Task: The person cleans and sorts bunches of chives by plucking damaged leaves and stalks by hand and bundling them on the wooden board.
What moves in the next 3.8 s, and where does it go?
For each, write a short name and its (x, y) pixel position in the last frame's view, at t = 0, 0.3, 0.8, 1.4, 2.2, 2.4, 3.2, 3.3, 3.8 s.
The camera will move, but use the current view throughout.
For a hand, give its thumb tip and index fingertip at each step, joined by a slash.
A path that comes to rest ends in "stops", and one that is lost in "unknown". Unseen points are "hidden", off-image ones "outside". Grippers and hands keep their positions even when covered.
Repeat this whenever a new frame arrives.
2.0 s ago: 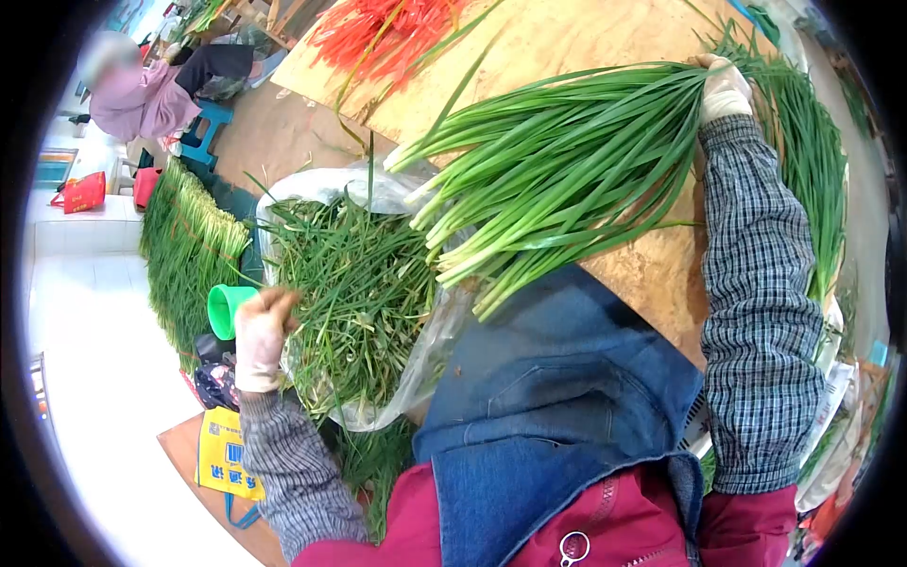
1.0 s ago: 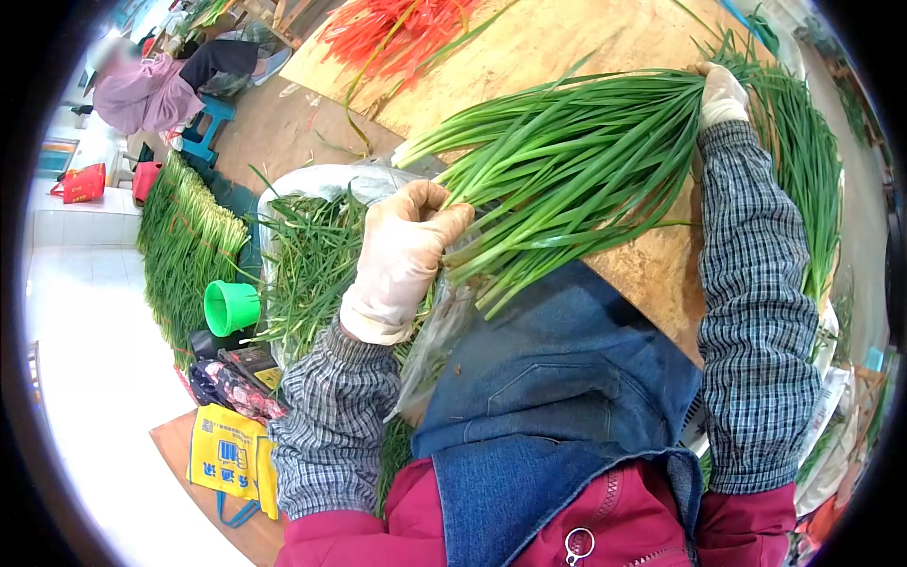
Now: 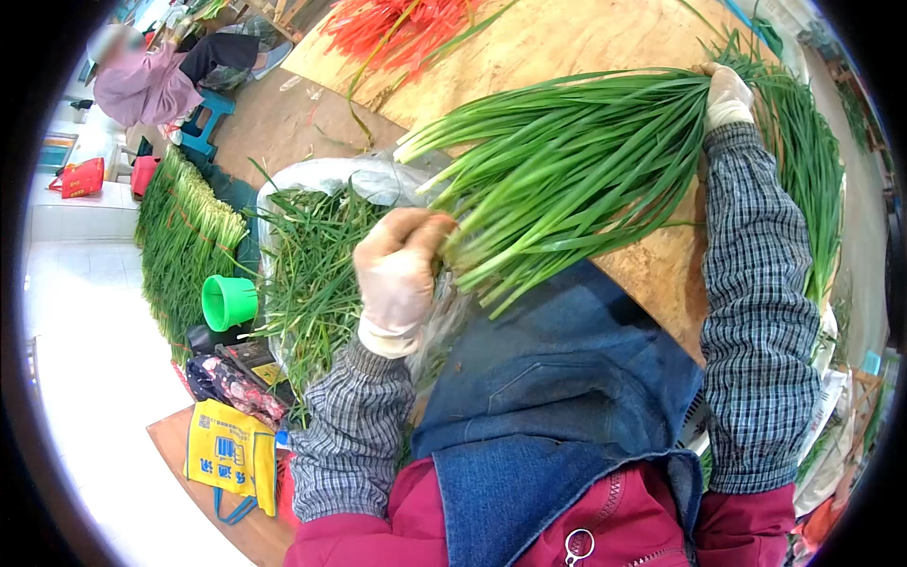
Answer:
left hand: (440, 228)/(442, 225) (338, 297)/(345, 305) (485, 231)/(480, 214) (469, 283)/(461, 273) (289, 330)/(292, 325) (446, 301)/(456, 275) (455, 260)/(473, 248) (464, 258)/(476, 241) (305, 341)/(308, 340)
right hand: (699, 58)/(695, 63) (697, 60)/(695, 63) (695, 53)/(688, 56) (691, 68)/(691, 65) (695, 78)/(695, 76) stops

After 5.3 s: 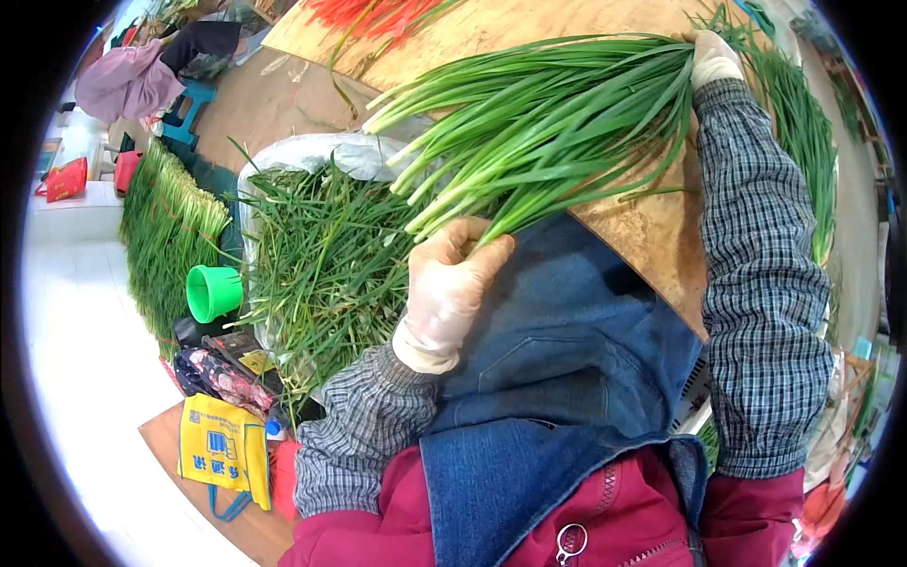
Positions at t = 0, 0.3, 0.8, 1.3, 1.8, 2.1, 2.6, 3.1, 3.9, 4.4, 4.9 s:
bunch of green chives: (556, 125) (559, 121) (552, 129) (564, 129) (583, 132) (576, 137) (581, 137) (574, 141) (574, 137) (572, 138) (579, 143)
left hand: (508, 241)/(503, 236) (498, 240)/(499, 248) (419, 289)/(422, 288) (405, 225)/(408, 219) (440, 221)/(448, 210) (372, 248)/(380, 246) (447, 223)/(442, 209) (357, 245)/(355, 250) (472, 213)/(466, 208) (306, 278)/(301, 266) (444, 229)/(434, 232)
right hand: (678, 39)/(679, 35) (685, 25)/(688, 21) (687, 46)/(695, 47) (696, 33)/(692, 36) (696, 30)/(689, 30) (696, 32)/(691, 35) (696, 35)/(694, 36) (695, 39)/(694, 40) (688, 36)/(688, 37) (694, 34)/(693, 38) (692, 29)/(687, 36)

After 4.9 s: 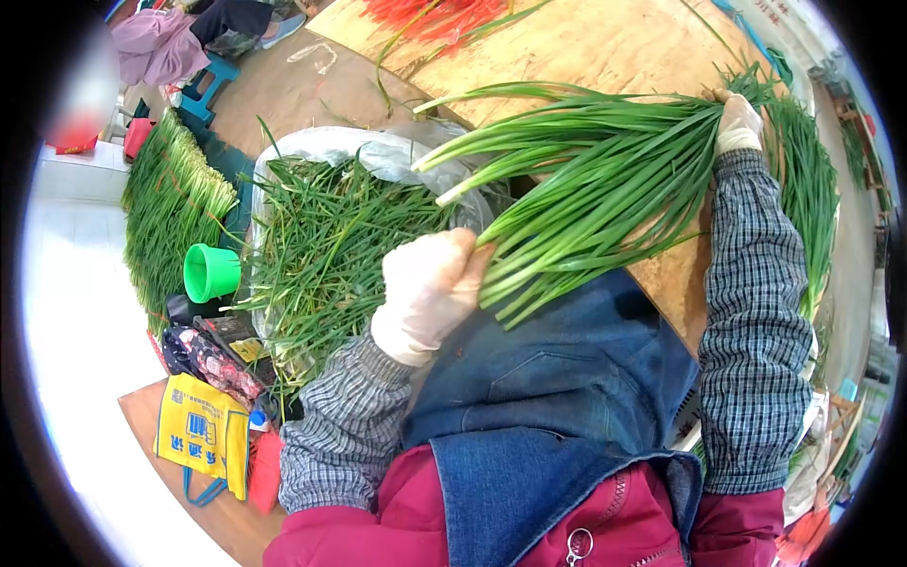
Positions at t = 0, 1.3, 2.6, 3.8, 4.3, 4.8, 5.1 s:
left hand: (478, 248)/(469, 250) (300, 272)/(300, 277) (384, 235)/(390, 240) (490, 180)/(478, 173) (337, 244)/(328, 229) (465, 236)/(471, 229) (449, 196)/(462, 206)
right hand: (715, 83)/(710, 88) (715, 87)/(714, 89) (716, 84)/(712, 86) (714, 87)/(713, 90) (713, 84)/(706, 84) (694, 33)/(687, 38) (757, 44)/(751, 40)

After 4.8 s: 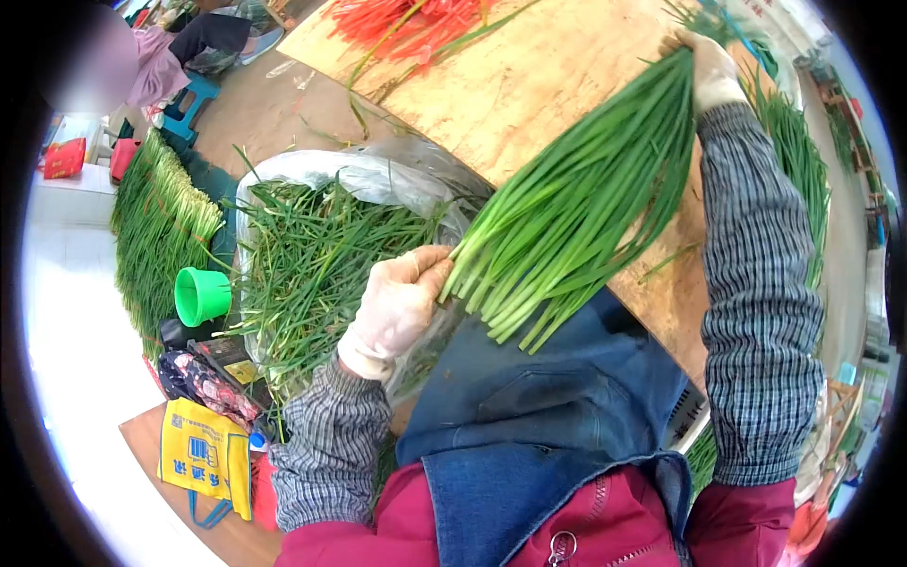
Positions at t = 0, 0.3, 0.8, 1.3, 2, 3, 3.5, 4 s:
bunch of green chives: (584, 201) (583, 198) (601, 186) (828, 283) (589, 252) (561, 255) (576, 240) (778, 203)
left hand: (443, 263)/(451, 254) (423, 223)/(439, 231) (481, 283)/(485, 243) (643, 331)/(667, 311) (464, 340)/(463, 298) (550, 302)/(546, 292) (546, 341)/(549, 300) (699, 355)/(697, 192)
right hand: (682, 26)/(675, 31) (754, 36)/(745, 32) (560, 303)/(543, 268) (782, 369)/(769, 342) (567, 432)/(571, 419) (472, 404)/(457, 371) (558, 334)/(529, 313) (798, 272)/(775, 193)

